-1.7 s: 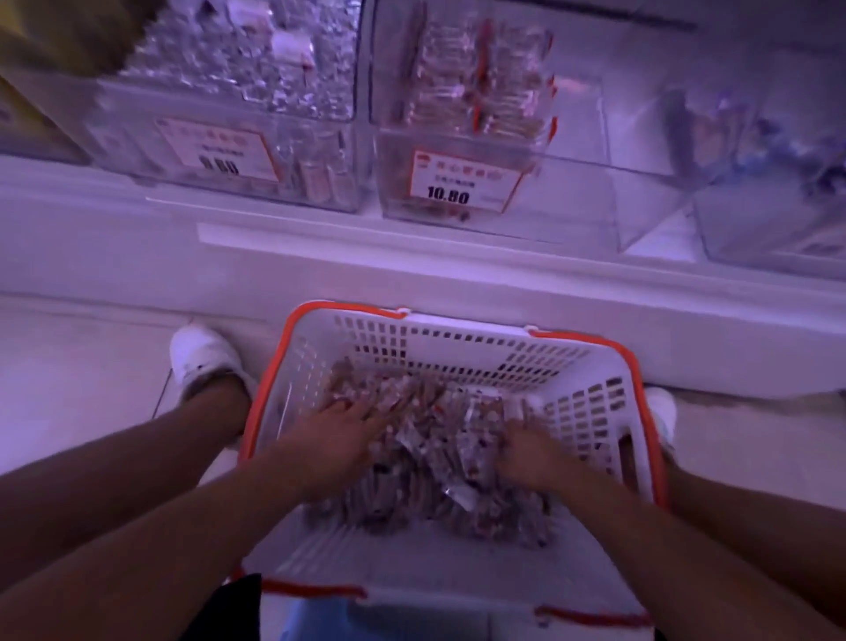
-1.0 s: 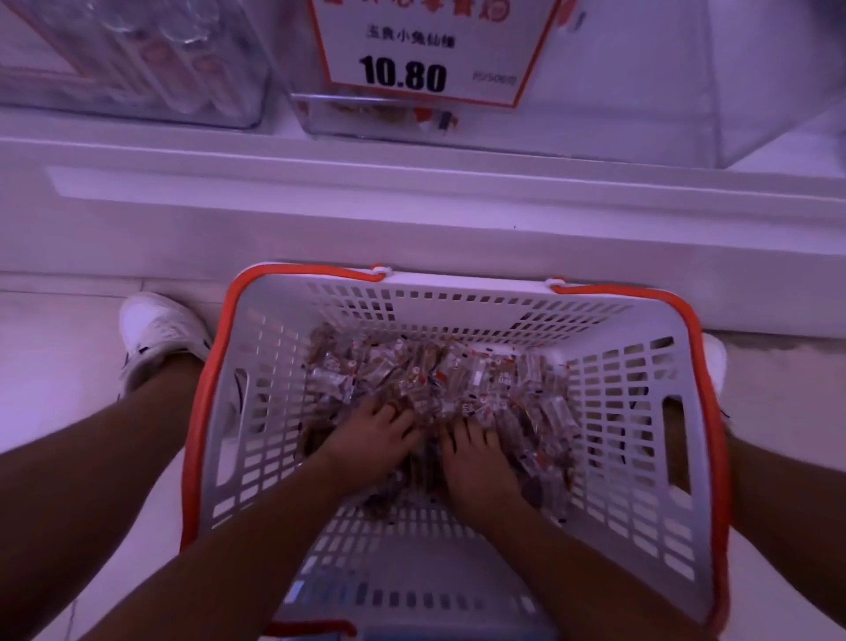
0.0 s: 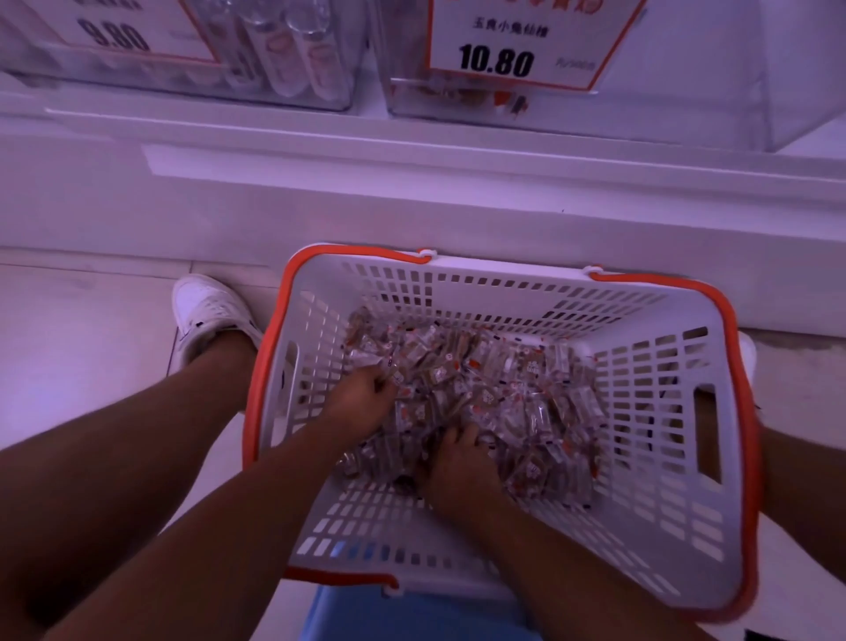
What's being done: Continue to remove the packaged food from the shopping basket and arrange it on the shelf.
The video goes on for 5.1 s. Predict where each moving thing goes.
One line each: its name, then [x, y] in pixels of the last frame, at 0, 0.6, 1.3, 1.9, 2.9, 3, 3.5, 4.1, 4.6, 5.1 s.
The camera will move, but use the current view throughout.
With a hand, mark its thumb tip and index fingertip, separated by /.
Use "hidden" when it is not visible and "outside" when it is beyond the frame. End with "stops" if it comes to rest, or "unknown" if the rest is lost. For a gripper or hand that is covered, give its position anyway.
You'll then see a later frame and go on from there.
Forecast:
bunch of clear-wrapped brown snack packets: hidden [474, 385] [615, 241] [639, 186] [674, 144] [658, 145] [704, 178] [600, 105] [646, 81] hidden
left hand: [392, 380]/[388, 391] [409, 315]/[402, 351] [574, 127]/[602, 196] [565, 30]/[595, 114] [523, 61]/[501, 82] [537, 75]/[516, 86] outside/[671, 113] [739, 64]/outside [687, 8]/outside unknown
right hand: [424, 462]/[454, 427] [486, 399]/[479, 372] [665, 231]/[584, 227] [648, 190]/[615, 153] [747, 123]/[682, 104] [733, 130]/[656, 97] [675, 202]/[524, 172] [555, 261]/outside [592, 224]/outside unknown

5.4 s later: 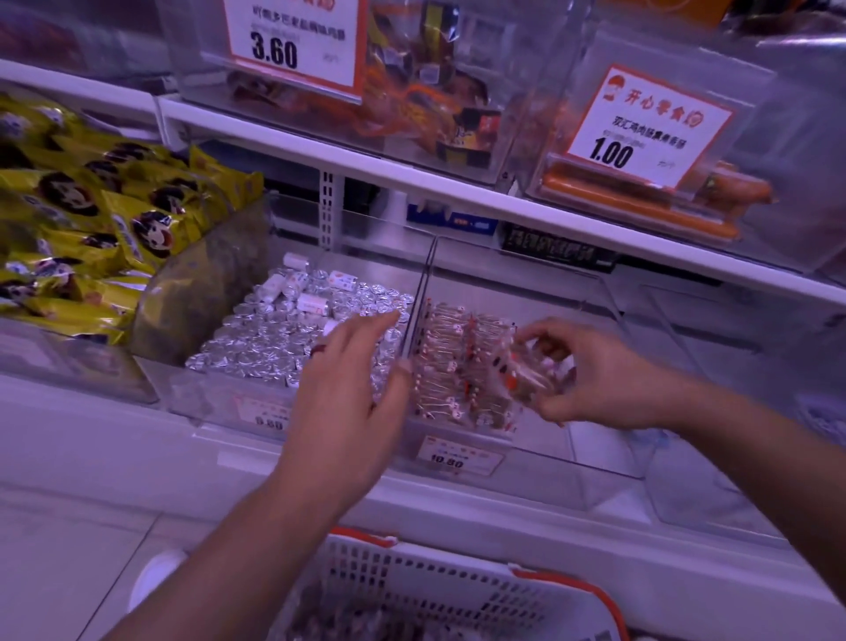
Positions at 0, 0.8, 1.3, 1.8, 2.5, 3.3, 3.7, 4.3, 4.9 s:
bunch of clear-wrapped brown snack packets: [526, 373] [524, 443] [514, 463] stops
small bunch of clear-wrapped snack packets: hidden hidden hidden hidden hidden [511, 585] [523, 517] [505, 541] [501, 522]
left hand: [405, 355]/[401, 309] [419, 390]/[415, 336] [419, 397]/[417, 340] outside outside [504, 564]/[505, 546] [495, 482]/[495, 489] [499, 479]/[526, 544] [494, 495]/[490, 464]
right hand: [531, 405]/[511, 344] [515, 448]/[519, 387] [506, 439]/[519, 402] outside outside [497, 638]/[508, 550] [550, 520]/[545, 490] [526, 532]/[533, 500] [550, 502]/[546, 482]

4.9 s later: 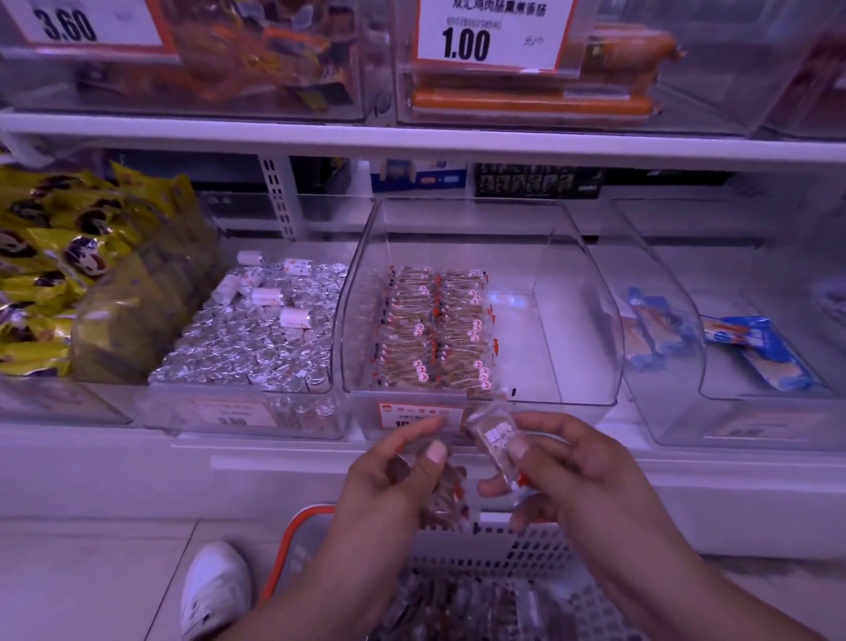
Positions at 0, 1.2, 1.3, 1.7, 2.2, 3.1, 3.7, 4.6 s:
small bunch of clear-wrapped snack packets: [460, 476] [360, 400] [358, 396] [359, 399] [380, 392] [478, 376] [516, 282] [511, 286]
left hand: [446, 451]/[448, 420] [336, 349]/[341, 332] [328, 351]/[333, 329] [326, 353]/[334, 333] [348, 342]/[357, 335] [492, 365]/[487, 335] [521, 288]/[530, 271] [509, 279]/[509, 271]
right hand: [506, 447]/[506, 427] [499, 405]/[474, 395] [490, 411]/[470, 402] [502, 391]/[483, 406] [475, 359]/[461, 365] [489, 391]/[492, 349] [607, 325]/[611, 278] [599, 334]/[605, 270]

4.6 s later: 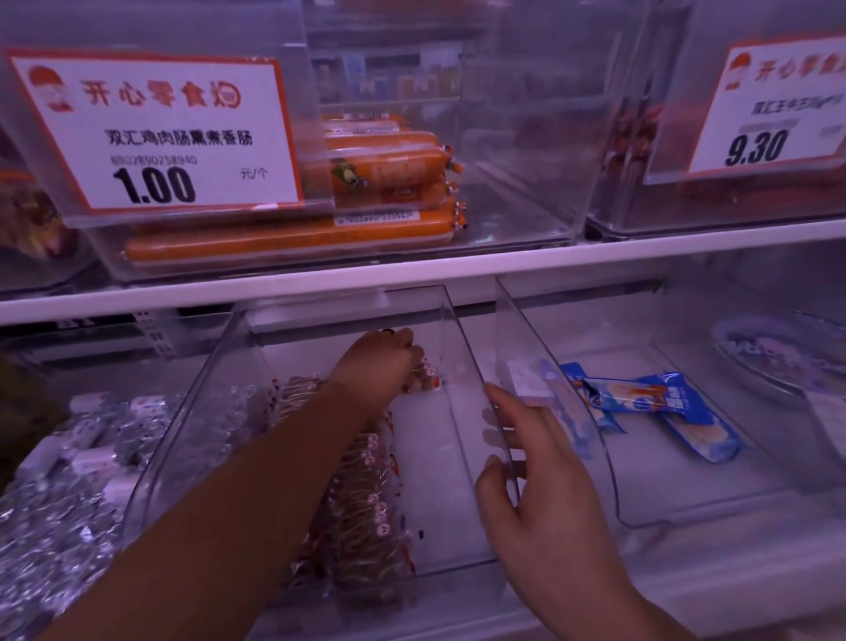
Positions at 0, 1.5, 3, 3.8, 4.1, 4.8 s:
left hand: [412, 373]/[411, 362] outside outside outside outside outside
right hand: [491, 462]/[475, 389] outside outside outside outside outside

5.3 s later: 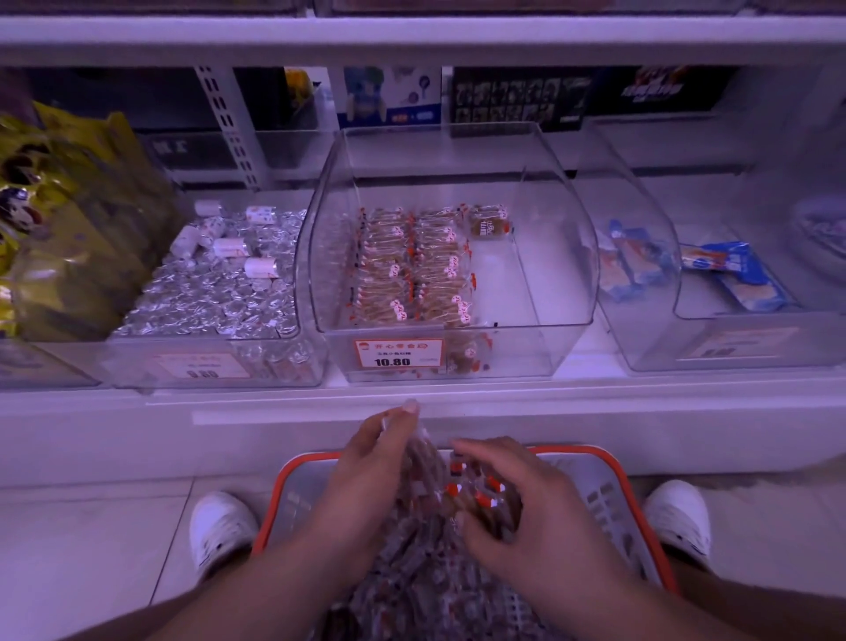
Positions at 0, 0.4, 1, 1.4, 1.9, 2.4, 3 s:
stack of clear-wrapped brown snack packets: [449, 482] [447, 488] [447, 462] [444, 466] [435, 450] [436, 463] [446, 443]
left hand: [424, 405]/[431, 422] [394, 411]/[419, 413] [454, 444]/[439, 401] [467, 458]/[454, 408] [448, 442]/[436, 394] [446, 445]/[428, 399] [497, 451]/[455, 403]
right hand: [464, 516]/[444, 440] [455, 489]/[461, 422] [479, 467]/[477, 416] [458, 455]/[437, 450] [494, 440]/[486, 408] [479, 496]/[464, 469] [463, 416]/[408, 428]

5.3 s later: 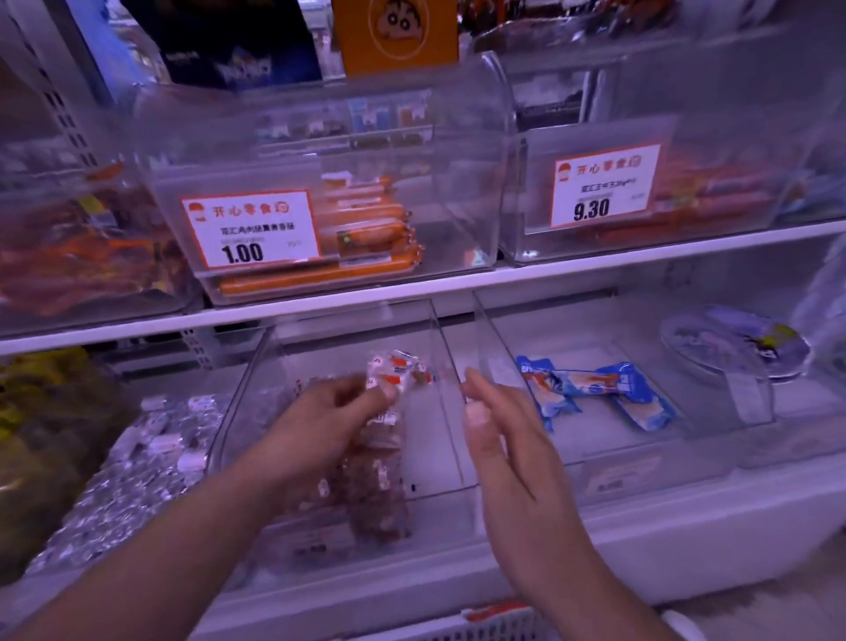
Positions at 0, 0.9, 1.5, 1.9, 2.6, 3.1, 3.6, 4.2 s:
stack of clear-wrapped brown snack packets: [385, 399] [413, 399] [417, 396] stops
left hand: [401, 397]/[404, 399] [412, 419]/[419, 366] [420, 414]/[424, 370] [423, 402]/[420, 365] outside outside outside outside
right hand: [475, 412]/[459, 370] [448, 449]/[461, 397] [436, 457]/[468, 392] [455, 484]/[481, 421] outside outside outside outside

